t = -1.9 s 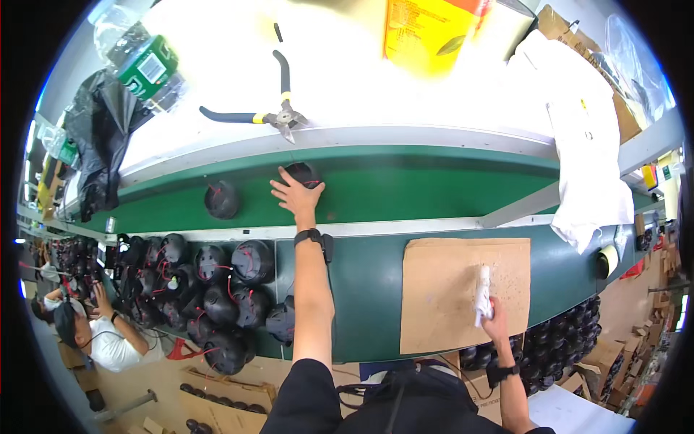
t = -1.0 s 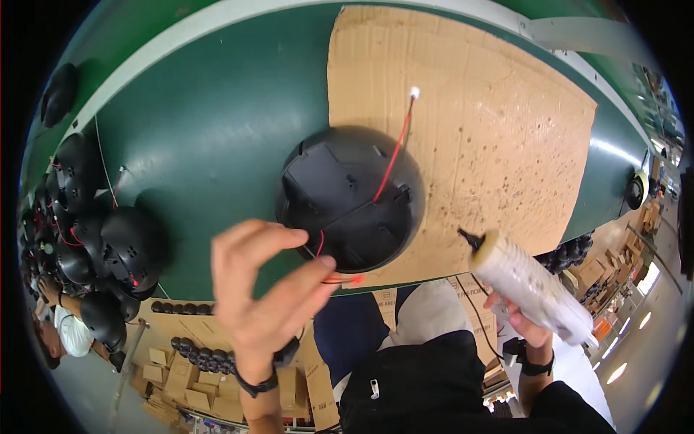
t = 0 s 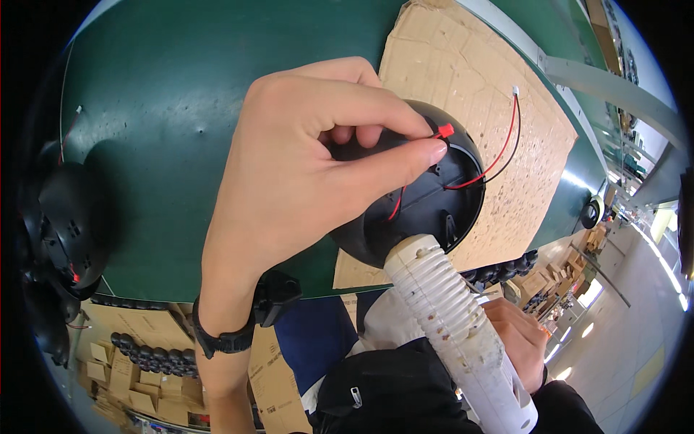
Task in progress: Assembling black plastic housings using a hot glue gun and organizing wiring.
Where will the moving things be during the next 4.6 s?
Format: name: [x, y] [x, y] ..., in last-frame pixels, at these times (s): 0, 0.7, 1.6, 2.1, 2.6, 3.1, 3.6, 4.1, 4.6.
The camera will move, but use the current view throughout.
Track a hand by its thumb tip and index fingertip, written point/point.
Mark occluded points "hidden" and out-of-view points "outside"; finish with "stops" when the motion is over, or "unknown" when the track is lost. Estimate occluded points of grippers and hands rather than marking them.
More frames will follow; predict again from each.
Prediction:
white hot glue gun: [461, 331] [459, 329] [489, 330] [507, 319] [500, 311] [510, 312] [511, 314] [543, 308] [553, 264]
round black housing with red wires: [406, 184] [406, 184] [406, 184] [406, 184] [406, 184] [406, 184] [406, 184] [421, 184] [193, 91]
left hand: [414, 149]/[414, 132] [334, 214]/[332, 185] [325, 312]/[328, 254] [504, 157]/[479, 147] [509, 154]/[490, 153] [429, 158]/[438, 143] [421, 165]/[433, 151] [394, 277]/[383, 129] [251, 156]/[113, 130]
right hand: [461, 355]/[472, 331] [454, 356]/[471, 337] [476, 358]/[488, 333] [498, 340]/[510, 317] [496, 340]/[509, 322] [500, 344]/[515, 327] [499, 341]/[511, 325] [526, 355]/[532, 343] [533, 332]/[528, 287]

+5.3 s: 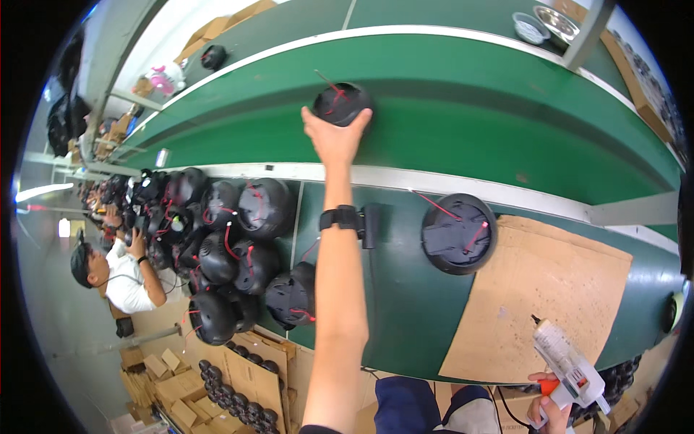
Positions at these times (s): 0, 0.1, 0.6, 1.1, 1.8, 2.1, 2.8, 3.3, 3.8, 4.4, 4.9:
white hot glue gun: [568, 366] [563, 364] [565, 361] [486, 409] [429, 406] [431, 406] [434, 411] [454, 411] [457, 411] [462, 412] [489, 406]
round black housing with red wires: [342, 107] [336, 113] [416, 331] [424, 330] [424, 330] [424, 330] [424, 330] [424, 330] [424, 330] [424, 330] [437, 330]
left hand: [369, 113]/[304, 111] [366, 119]/[305, 114] [434, 367]/[395, 326] [393, 353]/[391, 338] [416, 331]/[416, 318] [412, 330]/[411, 317] [389, 344]/[387, 330] [439, 335]/[443, 327] [442, 326]/[445, 320] [419, 329]/[421, 322] [410, 333]/[426, 290]
right hand: [544, 396]/[541, 374] [540, 396]/[536, 375] [545, 395]/[543, 375] [485, 428]/[482, 411] [447, 418]/[454, 402] [448, 422]/[456, 403] [449, 428]/[460, 407] [465, 433]/[479, 409] [467, 433]/[481, 412] outside/[482, 416] [495, 433]/[501, 407]

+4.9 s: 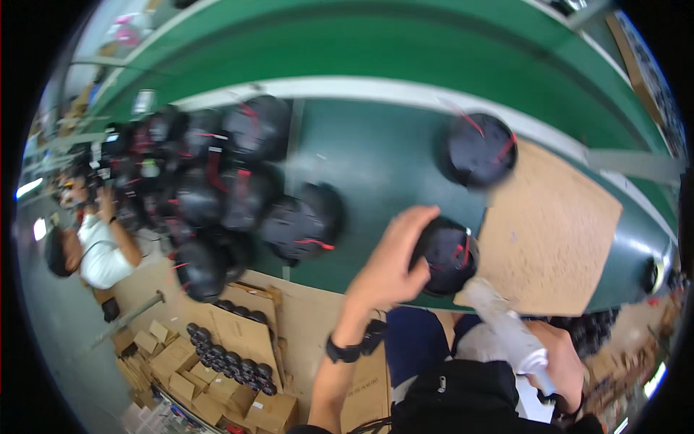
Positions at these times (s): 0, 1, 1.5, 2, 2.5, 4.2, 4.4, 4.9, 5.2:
white hot glue gun: [510, 331] [542, 246] stops
round black housing with red wires: [480, 150] [461, 168] [446, 144] [372, 379] [241, 344] [210, 348] stops
round black housing with red wires: [445, 256] [372, 292] [370, 388] [350, 393] [286, 400] [223, 359] [222, 360] [223, 361] [217, 356]
left hand: [419, 261]/[435, 212] [401, 307]/[334, 283] [383, 387]/[356, 388] [355, 391]/[341, 395] [297, 398]/[283, 402] [225, 355]/[225, 363] [226, 356]/[227, 366] [230, 357]/[231, 367] [255, 372]/[255, 368]
right hand: [518, 360]/[520, 332] [468, 184]/[475, 102] [457, 166]/[435, 98] [392, 395]/[348, 340] [254, 356]/[222, 325] [215, 352]/[200, 342] [234, 335]/[228, 326] [281, 353]/[282, 346] [276, 355]/[282, 354]

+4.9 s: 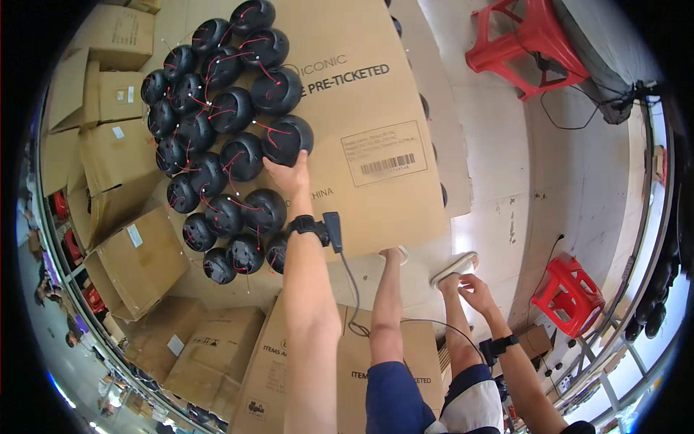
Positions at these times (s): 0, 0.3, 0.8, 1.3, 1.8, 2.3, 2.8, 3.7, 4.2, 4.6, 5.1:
round black housing with red wires: [287, 140] [316, 129] hidden hidden hidden hidden hidden hidden hidden hidden hidden
left hand: [303, 151]/[263, 158] [364, 256]/[362, 246] [523, 293]/[526, 282] [536, 274]/[530, 269] [586, 273]/[580, 270] [574, 328]/[569, 326] [581, 305]/[576, 300] [628, 238]/[625, 228] [631, 240]/[624, 222] [637, 250]/[632, 235] [636, 250]/[630, 241]
right hand: [458, 289]/[459, 279] [500, 311]/[499, 313] [545, 362]/[540, 360] [499, 374]/[491, 372] [501, 370]/[492, 367] [513, 382]/[511, 384] [529, 380]/[530, 377] [582, 362]/[574, 364] stops

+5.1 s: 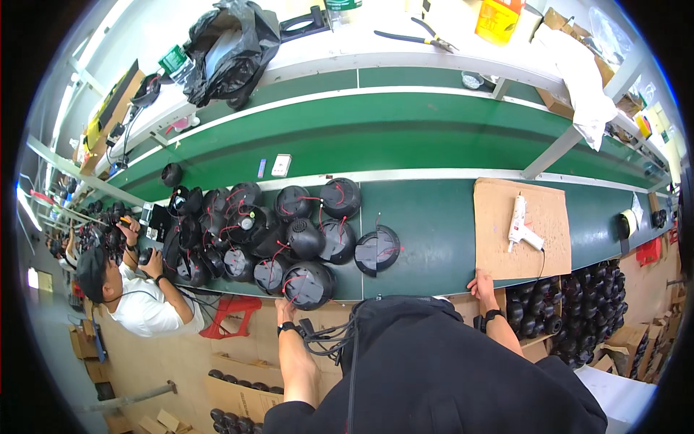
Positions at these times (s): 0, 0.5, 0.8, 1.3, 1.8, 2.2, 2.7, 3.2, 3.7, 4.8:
left hand: [288, 289]/[289, 291] [291, 289]/[288, 290] [284, 293]/[281, 290] [283, 292]/[284, 290] [298, 307]/[300, 305] [352, 332]/[353, 330] [349, 324]/[352, 325] stops
right hand: [478, 267]/[469, 286] [479, 267]/[469, 286] [456, 290]/[456, 300] [458, 331]/[446, 325] [443, 337]/[435, 335] [435, 325]/[432, 324] [441, 327]/[437, 322] [437, 324]/[434, 320] [423, 303]/[423, 300] [434, 305]/[431, 302]

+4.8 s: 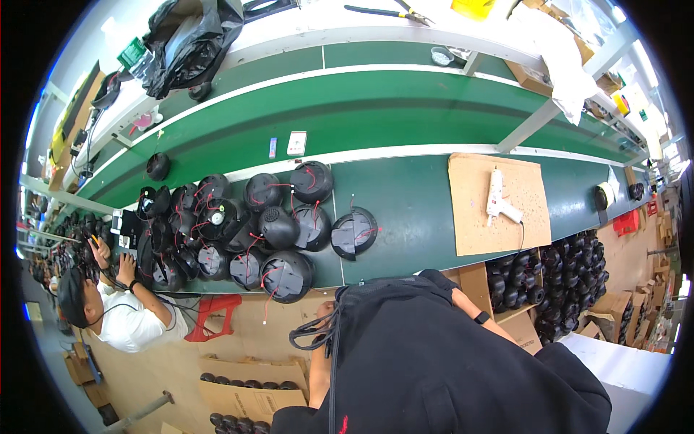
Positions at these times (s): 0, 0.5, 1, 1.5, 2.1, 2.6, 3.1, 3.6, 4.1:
small white cigarette pack: [296, 143] [296, 143] [296, 143] [296, 143] [296, 143] [296, 143] [296, 143] [325, 133] [342, 145]
purple lighter: [272, 148] [272, 148] [272, 148] [272, 148] [272, 148] [272, 148] [272, 148] [272, 148] [295, 134]
right hand: [418, 285]/[414, 281] [431, 301]/[427, 298] [458, 315]/[457, 314] [467, 259]/[467, 253] [438, 255]/[451, 220] [437, 257]/[450, 220] [429, 220]/[430, 216] [350, 146]/[340, 144] [343, 140]/[311, 138]

